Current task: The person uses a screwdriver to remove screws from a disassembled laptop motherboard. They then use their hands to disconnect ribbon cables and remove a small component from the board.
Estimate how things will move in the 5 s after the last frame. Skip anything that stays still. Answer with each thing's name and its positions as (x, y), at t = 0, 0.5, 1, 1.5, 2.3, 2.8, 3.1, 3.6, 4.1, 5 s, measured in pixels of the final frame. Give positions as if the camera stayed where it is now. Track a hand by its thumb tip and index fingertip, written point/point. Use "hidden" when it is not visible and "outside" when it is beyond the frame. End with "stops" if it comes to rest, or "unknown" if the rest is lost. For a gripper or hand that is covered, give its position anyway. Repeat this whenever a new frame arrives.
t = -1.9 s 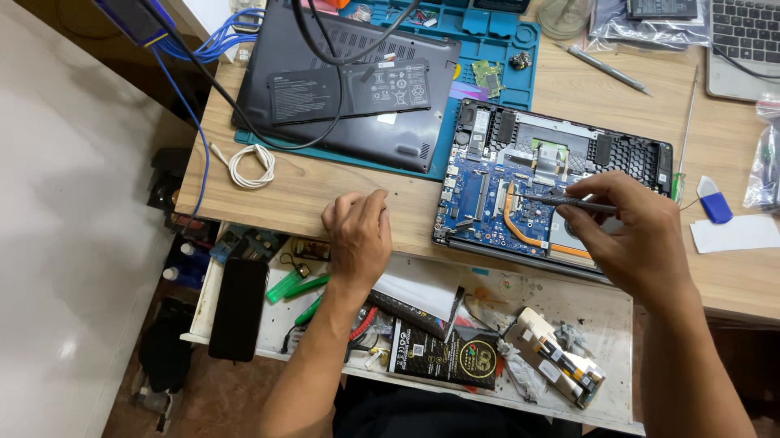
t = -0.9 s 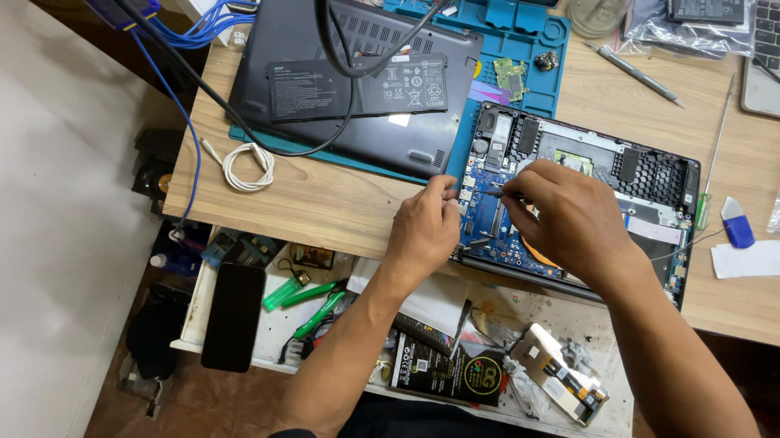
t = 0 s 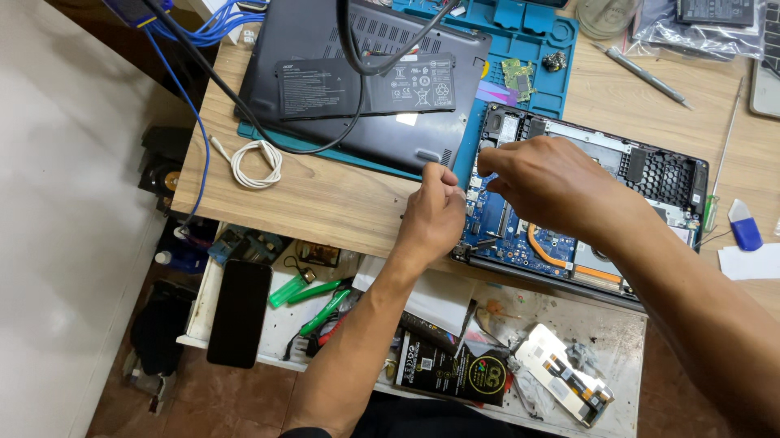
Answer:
precision screwdriver with red cap: (490, 178) (492, 178) (498, 172) (506, 180) (506, 188) (531, 201) (552, 206) (620, 189) (678, 209) (728, 302)
left hand: (460, 202)/(458, 192) (459, 204)/(456, 192) (454, 210)/(459, 198) (455, 214)/(466, 204) (458, 214)/(467, 205) (458, 211)/(463, 204) (397, 223)/(393, 227) (406, 229)/(403, 225) (509, 273)/(476, 206) (501, 271)/(482, 254)
right hand: (501, 189)/(489, 188) (500, 196)/(486, 179) (508, 193)/(499, 169) (517, 193)/(504, 170) (517, 201)/(509, 183) (533, 218)/(525, 202) (547, 223)/(557, 215) (622, 205)/(629, 189) (681, 225)/(687, 221) (731, 308)/(738, 304)

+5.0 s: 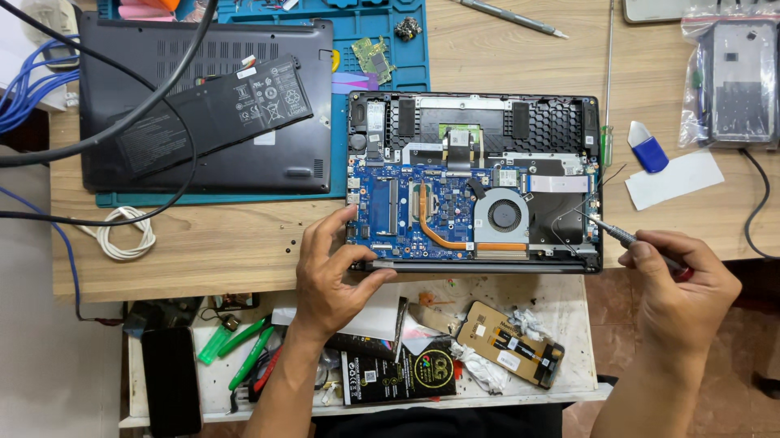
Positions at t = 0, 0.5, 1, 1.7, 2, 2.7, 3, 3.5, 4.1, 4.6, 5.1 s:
precision screwdriver with red cap: (634, 242) (611, 257) (511, 274) (484, 257) (479, 254) (474, 261) (482, 268) (490, 268) (499, 271) (508, 275) (529, 289)
left hand: (396, 278)/(372, 265) (379, 278)/(374, 273) (402, 282)/(369, 232) (413, 285)/(356, 215) (416, 289)/(346, 213) (414, 291)/(338, 209) (413, 294)/(337, 212) (414, 289)/(338, 215) (414, 294)/(339, 212) (414, 304)/(344, 223) (417, 318)/(406, 277)
right hand: (637, 247)/(644, 241) (620, 265)/(625, 257) (521, 289)/(524, 284) (499, 274)/(507, 284) (506, 274)/(512, 281) (499, 295)/(490, 288) (500, 286)/(493, 269) (500, 286)/(497, 259) (502, 291)/(495, 260) (509, 289)/(504, 266) (522, 310)/(531, 295)

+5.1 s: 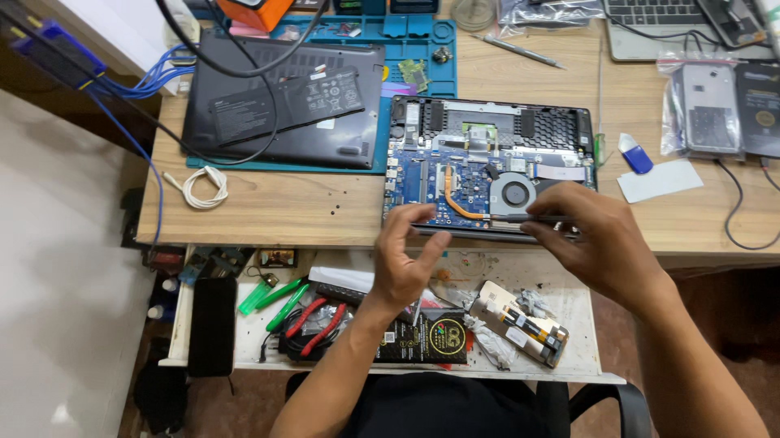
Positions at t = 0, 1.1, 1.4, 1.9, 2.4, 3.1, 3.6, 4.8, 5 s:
precision screwdriver with red cap: (534, 218) (653, 235) (649, 233) (637, 215) (621, 187) (594, 164) (494, 164) (522, 141) (522, 145)
left hand: (445, 243)/(437, 217) (334, 227)/(332, 213) (362, 220)/(348, 196) (452, 246)/(450, 160) (450, 246)/(447, 156) (441, 251)/(417, 154) (439, 243)/(412, 166) stops
right hand: (528, 237)/(535, 222) (652, 246)/(671, 240) (649, 245)/(664, 235) (635, 223)/(646, 218) (622, 190)/(636, 189) (592, 182)/(618, 153) (497, 166)/(497, 158) (503, 151)/(499, 136) (496, 155)/(497, 133)

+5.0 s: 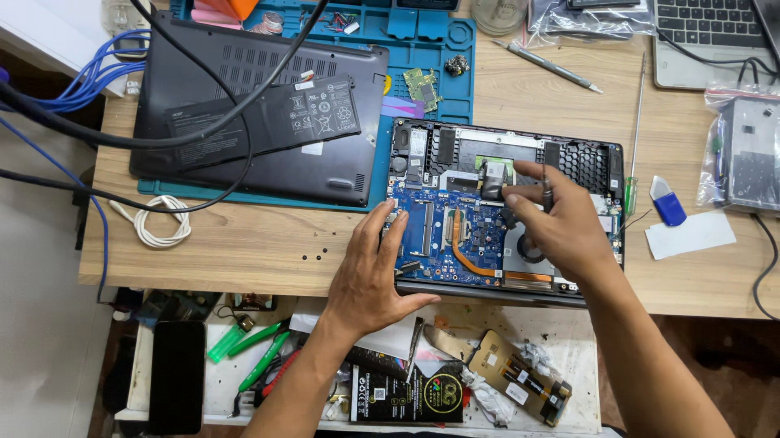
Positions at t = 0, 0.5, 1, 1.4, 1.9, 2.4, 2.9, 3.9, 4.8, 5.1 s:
precision screwdriver with red cap: (547, 195) (545, 176) (543, 167) (540, 167) (539, 168) (536, 171) (526, 171) (443, 174) stops
left hand: (441, 303)/(411, 220) (442, 305)/(412, 221) (510, 304)/(490, 226) (515, 290)/(490, 216) (515, 288)/(488, 221) (517, 284)/(491, 222) (451, 236)/(419, 201) (442, 231)/(425, 205) (442, 231)/(424, 201) (434, 229)/(398, 176)
right hand: (516, 205)/(517, 173) (502, 200)/(515, 174) (506, 182)/(517, 156) (505, 181)/(516, 156) (505, 183)/(514, 157) (505, 185)/(514, 158) (500, 181)/(494, 172) (449, 202)/(449, 201) (458, 192)/(451, 190) (456, 188)/(451, 184)

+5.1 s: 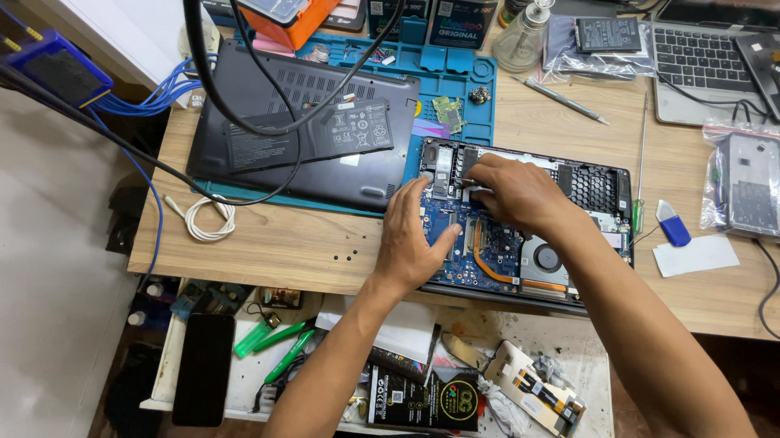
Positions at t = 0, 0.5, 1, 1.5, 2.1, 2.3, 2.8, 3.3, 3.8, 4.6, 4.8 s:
precision screwdriver with red cap: (469, 183) (471, 175) (471, 184) (480, 176) (500, 170) (508, 140) (492, 135) (474, 138) (470, 138) (455, 120) (455, 120)
left hand: (460, 233)/(429, 185) (461, 234)/(432, 186) (465, 237)/(450, 202) (482, 249)/(469, 220) (487, 246)/(465, 210) (441, 198)/(437, 172) (424, 158)/(445, 143) (418, 165)/(440, 148) stops
right hand: (480, 199)/(475, 196) (476, 199)/(473, 194) (479, 194)/(478, 193) (485, 193)/(480, 181) (499, 190)/(495, 165) (506, 159)/(498, 138) (496, 149)/(491, 129) (478, 147)/(474, 140) (476, 146)/(474, 143) (456, 131)/(452, 117) (456, 130)/(449, 118)

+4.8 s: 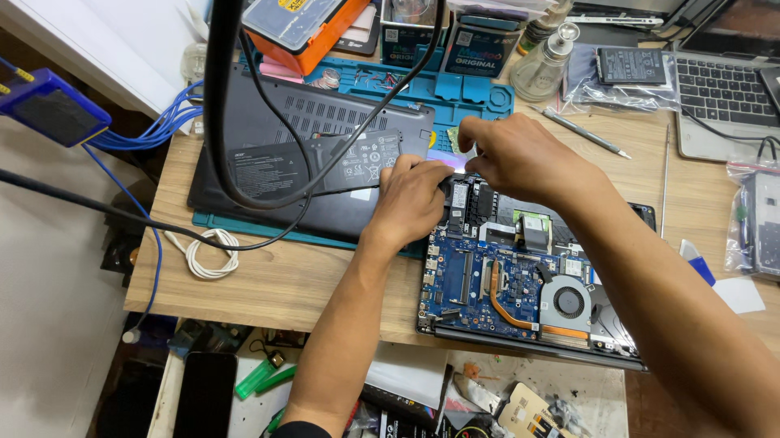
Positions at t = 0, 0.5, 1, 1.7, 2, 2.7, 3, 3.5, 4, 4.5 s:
precision screwdriver with red cap: (473, 158) (478, 157) (475, 159) (489, 166) (489, 169) (532, 177) (596, 210) (595, 244) (509, 198) (501, 202)
left hand: (434, 198)/(454, 183) (433, 197)/(453, 182) (433, 197)/(455, 183) (432, 206)/(459, 204) (434, 204)/(460, 204) (458, 193)/(462, 192) (399, 234)/(410, 235) (342, 302)/(343, 263) (443, 229)/(451, 204) (440, 234)/(452, 207)
right hand: (474, 169)/(466, 156) (476, 168)/(473, 148) (473, 174)/(473, 147) (487, 174)/(486, 155) (492, 182)/(489, 162) (532, 189)/(539, 174) (580, 217)/(597, 205) (589, 254)/(604, 244) (501, 217)/(491, 197) (495, 228)/(482, 194)

